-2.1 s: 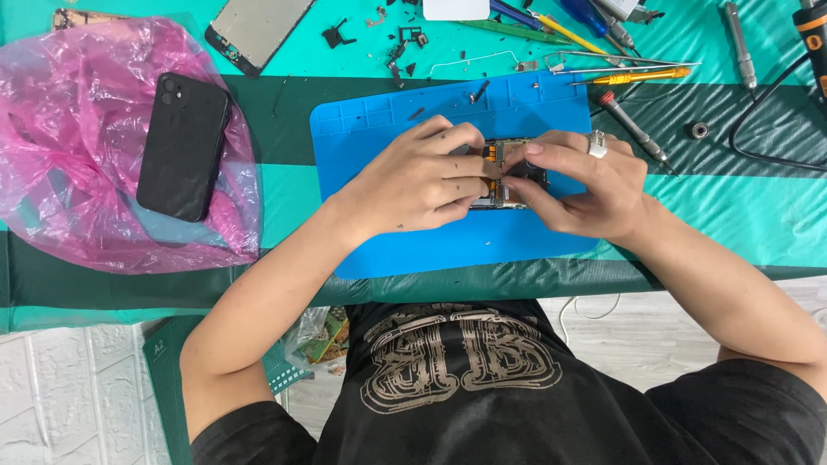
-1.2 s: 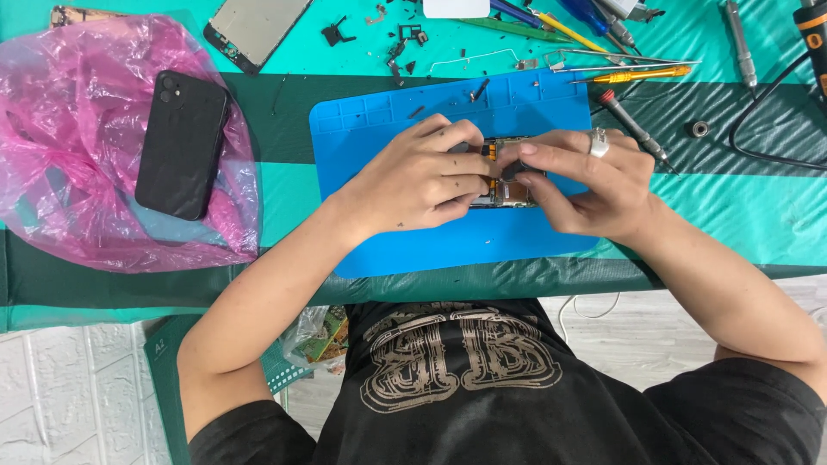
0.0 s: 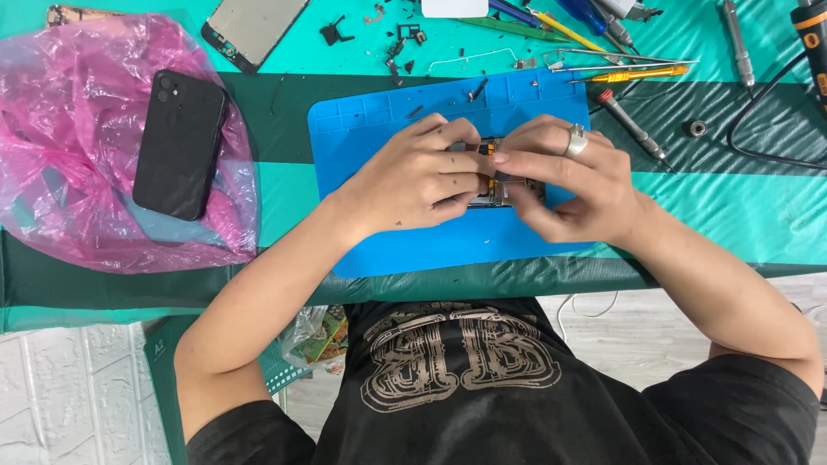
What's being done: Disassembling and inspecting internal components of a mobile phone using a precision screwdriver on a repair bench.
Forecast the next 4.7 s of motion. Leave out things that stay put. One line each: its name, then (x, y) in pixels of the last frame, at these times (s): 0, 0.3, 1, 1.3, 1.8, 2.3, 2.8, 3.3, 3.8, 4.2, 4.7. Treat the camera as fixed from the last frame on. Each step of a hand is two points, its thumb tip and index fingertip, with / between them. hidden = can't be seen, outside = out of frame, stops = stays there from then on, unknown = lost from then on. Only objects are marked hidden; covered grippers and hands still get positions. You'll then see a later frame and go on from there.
black precision screwdriver: (503, 176) (504, 170) (504, 170) (504, 171) (505, 163) (513, 171) (514, 176) (515, 181) (510, 181) (507, 174) (568, 137)
right hand: (500, 180)/(489, 164) (507, 173)/(500, 154) (500, 178)/(505, 162) (498, 182)/(508, 165) (497, 171)/(506, 144) (493, 194)/(511, 155) (490, 187)/(496, 181) (488, 198)/(500, 158) (496, 183)/(499, 164) (495, 181)/(506, 165) (536, 144)/(568, 105)

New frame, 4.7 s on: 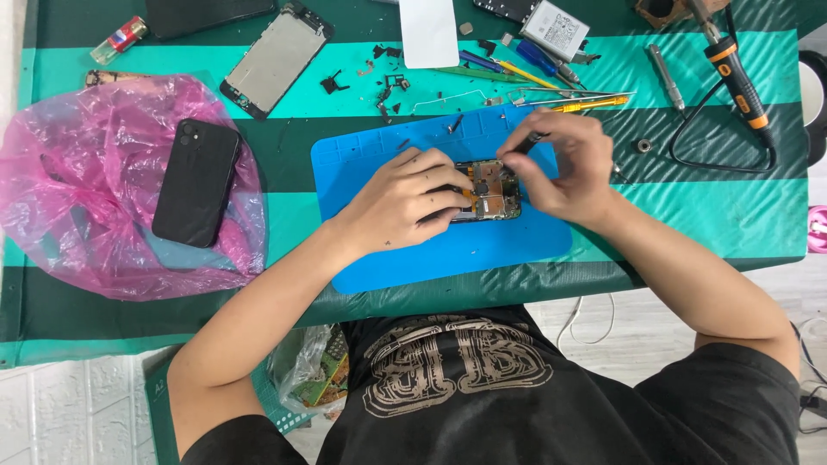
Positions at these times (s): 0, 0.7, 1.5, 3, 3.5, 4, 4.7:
opened phone with exposed circuit board: (470, 191) (454, 193) (454, 193) (450, 188) (430, 197) stops
black precision screwdriver: (526, 146) (524, 139) (530, 137) hidden (499, 149) stops
left hand: (462, 202)/(462, 208) (353, 122)/(367, 117) (364, 122)/(368, 124) (417, 230)/(441, 132) (385, 194)/(411, 169) (405, 220)/(412, 170) (405, 209)/(400, 197)
right hand: (504, 158)/(525, 123) (503, 141)/(498, 112) (505, 134)/(503, 106) (448, 205)/(443, 152) (436, 232)/(414, 202) (428, 233)/(404, 194) (420, 234)/(398, 197)

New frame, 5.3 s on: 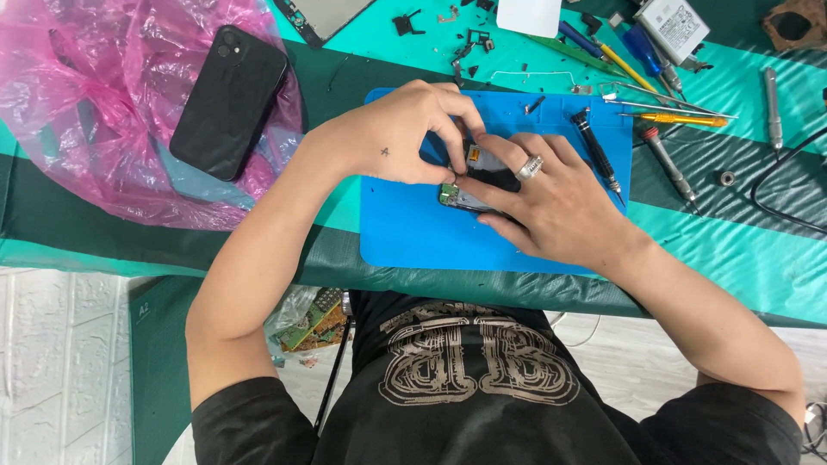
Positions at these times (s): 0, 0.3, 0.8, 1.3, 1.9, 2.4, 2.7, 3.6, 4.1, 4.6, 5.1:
opened phone with exposed circuit board: (488, 178) (483, 180) (456, 195) (457, 193) (454, 194) (460, 194) (463, 193) (523, 189) (528, 174) (523, 114) (529, 131)
left hand: (456, 178)/(456, 180) (453, 178)/(456, 174) (447, 182)/(457, 167) (448, 179)/(453, 168) (456, 182)/(453, 166) (450, 182)/(458, 167) (452, 182)/(463, 161) (471, 238)/(509, 148) (488, 227)/(523, 139) (522, 181)/(500, 88) (522, 167)/(510, 105)
right hand: (474, 218)/(457, 179) (476, 216)/(458, 182) (471, 213)/(454, 179) (466, 204)/(454, 191) (465, 199)/(456, 187) (474, 196)/(458, 188) (478, 194)/(455, 186) (557, 228)/(548, 168) (558, 205)/(554, 136) (563, 162)/(602, 63) (570, 150)/(600, 62)

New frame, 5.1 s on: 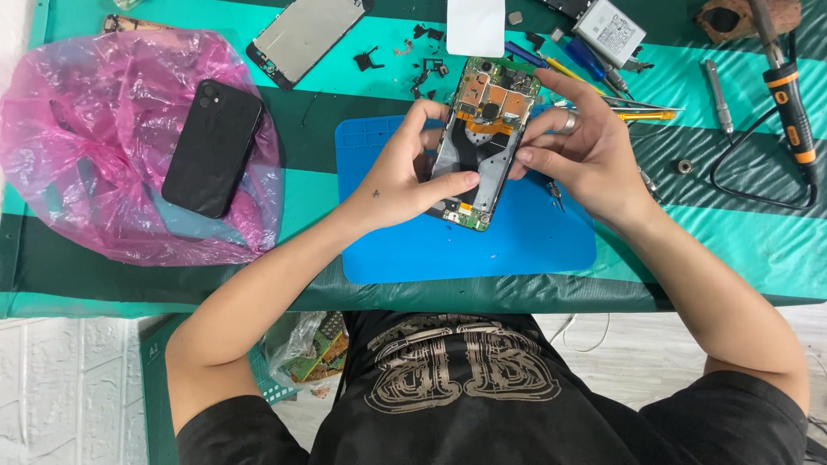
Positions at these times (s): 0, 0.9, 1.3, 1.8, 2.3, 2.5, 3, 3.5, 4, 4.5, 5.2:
opened phone with exposed circuit board: (481, 142) (489, 165) (494, 171) (497, 172) (491, 185) (475, 198) (466, 190) (464, 188) (475, 197) (476, 202) (479, 203)
black precision screwdriver: (553, 191) (553, 191) (553, 191) (553, 191) (553, 191) (553, 191) (553, 191) (542, 142) (543, 132) (525, 141) (522, 141)
left hand: (476, 175)/(460, 121) (458, 150)/(441, 150) (459, 153)/(447, 163) (461, 156)/(450, 166) (454, 139)/(438, 161) (451, 135)/(457, 115) (437, 125)/(452, 122) (439, 126)/(456, 116) (480, 183)/(475, 119) (471, 186)/(480, 146) (467, 185)/(477, 156)
right hand: (522, 155)/(537, 74) (529, 158)/(518, 99) (531, 160)/(512, 109) (533, 159)/(511, 111) (526, 173)/(513, 102) (506, 193)/(491, 120) (527, 152)/(517, 134) (548, 159)/(543, 119) (536, 140)/(583, 100) (519, 150)/(556, 111) (512, 156)/(539, 127)

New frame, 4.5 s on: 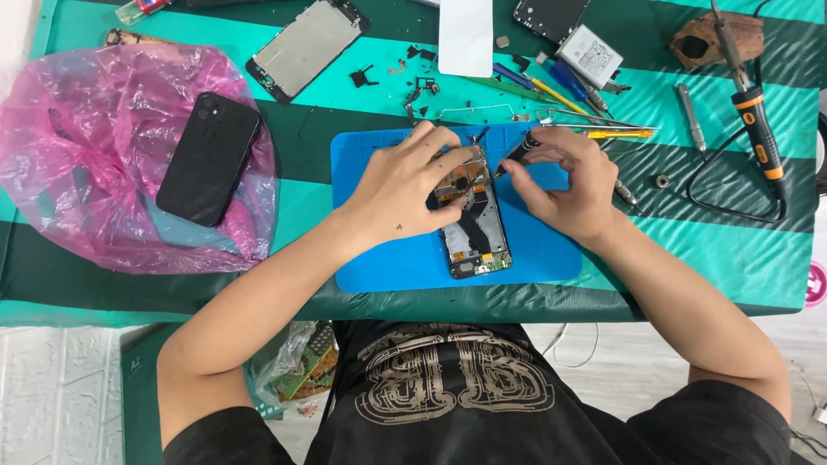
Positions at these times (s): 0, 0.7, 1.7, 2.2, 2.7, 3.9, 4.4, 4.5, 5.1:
black precision screwdriver: (516, 155) (513, 155) (509, 161) (511, 153) (508, 155) (514, 155) (496, 168) (501, 158) (497, 165)
left hand: (464, 198)/(473, 159) (460, 196)/(470, 169) (460, 199)/(458, 175) stops
right hand: (510, 164)/(544, 127) (503, 170)/(529, 142) (491, 169)/(519, 142) (499, 162)/(524, 132) (498, 166)/(518, 133) (510, 162)/(534, 139) (482, 180)/(500, 151) (487, 167)/(508, 138) (484, 179)/(503, 137)

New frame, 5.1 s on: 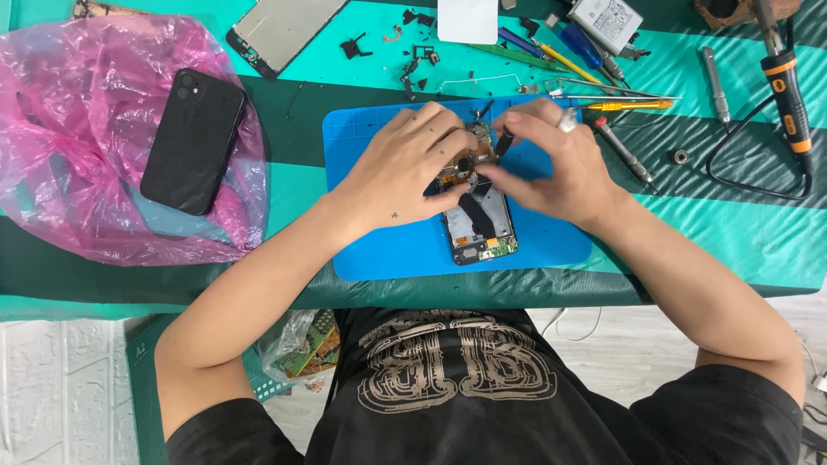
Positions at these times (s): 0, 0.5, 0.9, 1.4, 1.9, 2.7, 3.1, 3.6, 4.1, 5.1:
black precision screwdriver: (503, 145) (540, 111) (555, 108) (550, 107) (549, 111) (540, 112) (514, 135) (499, 146) (486, 155) (484, 150)
left hand: (469, 184)/(466, 152) (492, 188)/(493, 145) (500, 169)/(495, 162) (497, 168)/(494, 162) (499, 168)/(495, 156) (445, 115)/(442, 108) (490, 191)/(490, 141) (471, 184)/(464, 158) stops
right hand: (488, 160)/(509, 113) (517, 136)/(573, 70) (527, 131)/(603, 62) (522, 131)/(598, 67) (521, 134)/(599, 71) (515, 132)/(578, 68) (495, 157)/(543, 102) (494, 161)/(527, 116) (482, 168)/(497, 138) (477, 164)/(493, 125)

